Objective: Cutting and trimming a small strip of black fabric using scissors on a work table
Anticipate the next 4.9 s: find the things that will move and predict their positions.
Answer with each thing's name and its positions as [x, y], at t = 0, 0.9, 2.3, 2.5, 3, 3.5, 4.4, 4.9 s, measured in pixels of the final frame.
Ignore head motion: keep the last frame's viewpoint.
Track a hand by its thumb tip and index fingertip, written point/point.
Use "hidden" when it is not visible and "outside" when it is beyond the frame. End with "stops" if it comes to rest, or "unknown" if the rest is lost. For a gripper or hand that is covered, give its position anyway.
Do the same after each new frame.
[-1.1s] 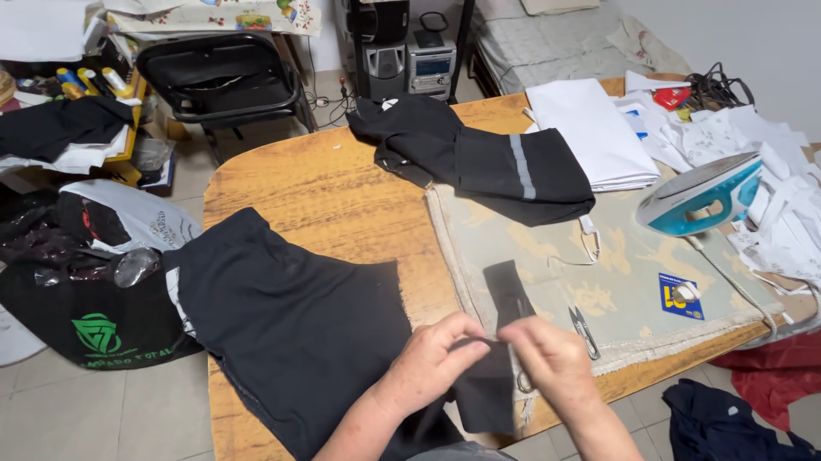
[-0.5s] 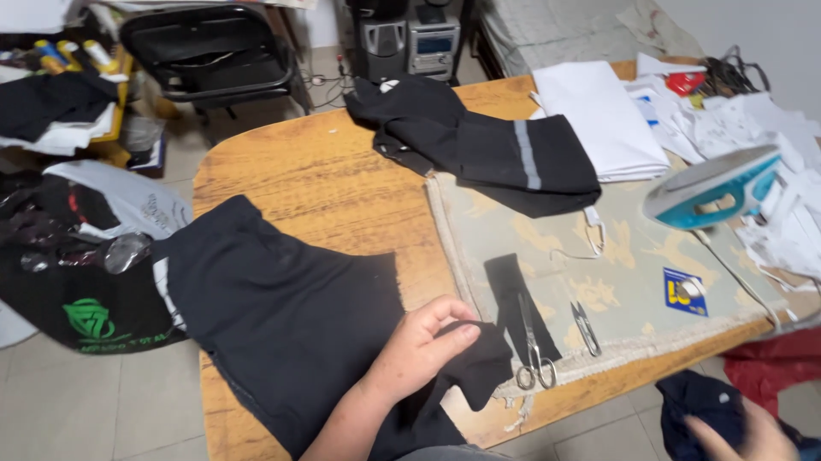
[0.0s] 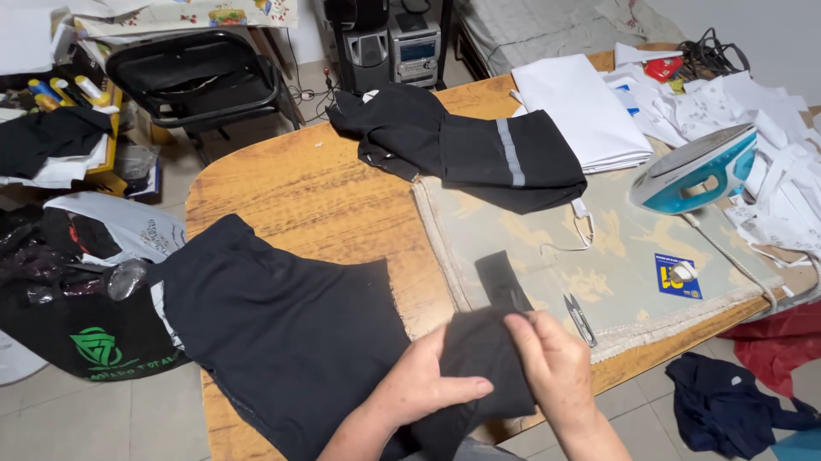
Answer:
black fabric piece: [485, 365] [500, 366] [563, 412] [576, 411] [642, 386] [683, 407] [647, 349] [564, 269]
blue and yellow card packet: [677, 275] [677, 275] [677, 275] [677, 275] [677, 275] [677, 275] [677, 275] [645, 266]
left hand: [490, 384]/[487, 320] [504, 376]/[508, 372] [565, 382]/[585, 408] [560, 366]/[531, 384] [611, 334]/[639, 363] [680, 372]/[664, 382] [624, 345]/[609, 327] [659, 294]/[654, 249]
right hand: [514, 325]/[513, 332] [565, 380]/[586, 327] [584, 406]/[582, 397] [722, 435]/[692, 437] [701, 425]/[704, 425] [718, 410]/[688, 383] [726, 363]/[714, 340] [654, 255]/[646, 269]

